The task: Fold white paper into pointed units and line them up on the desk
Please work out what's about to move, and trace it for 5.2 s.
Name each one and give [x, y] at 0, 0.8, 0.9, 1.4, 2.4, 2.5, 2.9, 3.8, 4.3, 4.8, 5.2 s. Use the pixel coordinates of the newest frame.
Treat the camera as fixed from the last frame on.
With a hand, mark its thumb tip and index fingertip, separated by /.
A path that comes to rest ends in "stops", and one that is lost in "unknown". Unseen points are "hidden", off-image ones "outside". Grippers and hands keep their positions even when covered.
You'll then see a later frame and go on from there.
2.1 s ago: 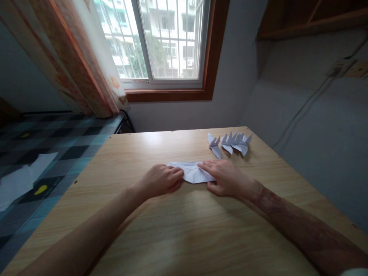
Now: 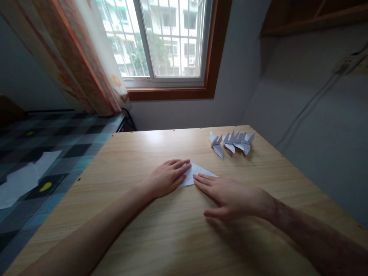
left hand: [185, 176]/[193, 166] [184, 176]/[193, 166] [184, 176]/[193, 166] [184, 176]/[193, 166] [188, 169]/[191, 166] [189, 165]/[194, 168] [196, 175]/[193, 173] [183, 164]/[180, 165] [186, 176]/[194, 172] [183, 173]/[191, 166] [183, 174]/[192, 165]
right hand: [205, 215]/[192, 181] [214, 195]/[223, 192] [216, 196]/[227, 195] [213, 182]/[219, 182] [204, 165]/[205, 162] [202, 172]/[201, 169] [196, 192]/[195, 182] [205, 162]/[209, 153] [203, 167]/[202, 160] [196, 193]/[187, 172] [197, 206]/[192, 173]

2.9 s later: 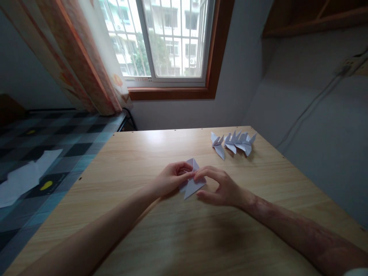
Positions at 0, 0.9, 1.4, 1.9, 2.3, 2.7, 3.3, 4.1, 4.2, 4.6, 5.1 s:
white folded paper sheet: [193, 180] [196, 170] [198, 174] [190, 176] [190, 174] [193, 174] [191, 170] [189, 165] [188, 166] [183, 160] [192, 174]
left hand: [197, 175]/[195, 173] [185, 164]/[182, 166] [187, 176]/[196, 173] [184, 173]/[193, 166] [184, 174]/[193, 165] [183, 174]/[193, 165] [190, 180]/[191, 164] [179, 172]/[187, 162] [179, 170]/[187, 162] [177, 162]/[183, 157] [185, 169]/[189, 163]
right hand: [198, 192]/[197, 182] [206, 162]/[211, 154] [205, 167]/[204, 160] [197, 194]/[188, 172] [199, 207]/[193, 173] [219, 215]/[209, 179] [212, 186]/[206, 172] [201, 168]/[194, 165] [200, 167]/[193, 165] [193, 172]/[195, 156] [195, 171]/[192, 162]

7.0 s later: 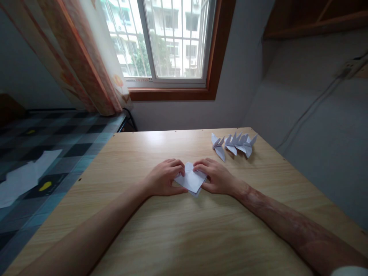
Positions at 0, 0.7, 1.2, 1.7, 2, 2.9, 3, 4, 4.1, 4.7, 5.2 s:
white folded paper sheet: [191, 179] [193, 172] [192, 173] [192, 175] stops
left hand: [187, 190]/[185, 178] [186, 178]/[183, 171] [183, 171]/[182, 168] [184, 174]/[186, 165] [184, 172]/[184, 172] [182, 172]/[185, 173] [182, 173]/[186, 174] [186, 184]/[187, 179] [185, 177]/[186, 177] [184, 173]/[187, 173] [187, 179]/[187, 180]
right hand: [200, 183]/[193, 173] [198, 174]/[194, 162] [196, 173]/[198, 165] [198, 171]/[198, 167] [199, 170]/[196, 171] [200, 172]/[192, 172] [200, 174]/[192, 173] [196, 183]/[194, 180] [197, 183]/[196, 180] [197, 184]/[194, 176] [197, 176]/[197, 178]

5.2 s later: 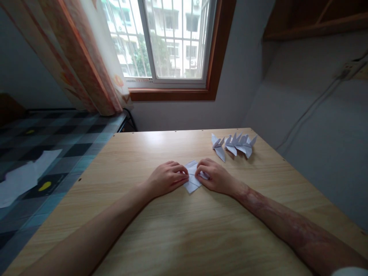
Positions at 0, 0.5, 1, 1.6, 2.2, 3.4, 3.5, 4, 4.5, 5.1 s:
white folded paper sheet: [192, 177] [191, 173] [190, 174] [190, 174] [188, 172] stops
left hand: [187, 179]/[187, 180] [189, 180]/[190, 176] [186, 175]/[191, 170] [185, 177]/[190, 163] [185, 178]/[187, 160] [187, 181]/[187, 181] [187, 179]/[186, 181] [184, 177]/[190, 178] [181, 179]/[189, 181] [182, 192]/[190, 187]
right hand: [197, 177]/[197, 178] [197, 176]/[194, 174] [196, 180]/[190, 177] [199, 183]/[187, 176] [198, 189]/[192, 183] [196, 177]/[196, 180] [196, 176]/[195, 176] [197, 176]/[194, 179] [201, 181]/[197, 185] [201, 182]/[196, 186]

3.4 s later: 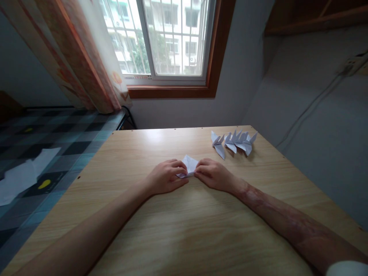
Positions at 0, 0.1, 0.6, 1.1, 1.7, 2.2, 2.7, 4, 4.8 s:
left hand: [187, 179]/[186, 178] [186, 177]/[185, 178] [184, 174]/[190, 176] [181, 177]/[189, 179] [182, 189]/[190, 185] [180, 184]/[187, 186] [180, 182]/[182, 186] [182, 172]/[186, 171] [183, 176]/[185, 176]
right hand: [196, 175]/[196, 178] [196, 174]/[195, 174] [197, 174]/[193, 176] [200, 178]/[197, 182] [200, 180]/[196, 184] [203, 176]/[204, 183] [206, 174]/[206, 181] [196, 179]/[191, 166] [197, 180]/[191, 169]

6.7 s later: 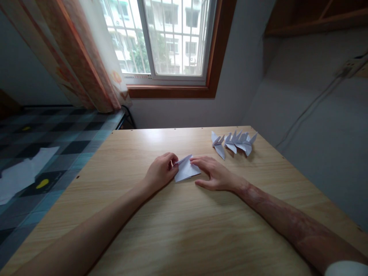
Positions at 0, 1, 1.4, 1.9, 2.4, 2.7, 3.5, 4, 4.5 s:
white folded paper sheet: [186, 169] [192, 172] [192, 173] [192, 173] [192, 174] [190, 176] stops
left hand: [177, 166]/[177, 166] [187, 174]/[187, 174] [186, 174]/[188, 166] [186, 175]/[185, 166] [186, 175]/[184, 167] [186, 174]/[185, 165] [184, 171]/[187, 171] [185, 174]/[191, 171] [186, 192]/[190, 169]
right hand: [197, 182]/[190, 165] [196, 173]/[196, 160] [195, 175]/[196, 159] [197, 174]/[195, 159] [199, 170]/[194, 159] [197, 177]/[189, 177] [197, 191]/[187, 183] [194, 192]/[189, 182] [194, 193]/[188, 178]

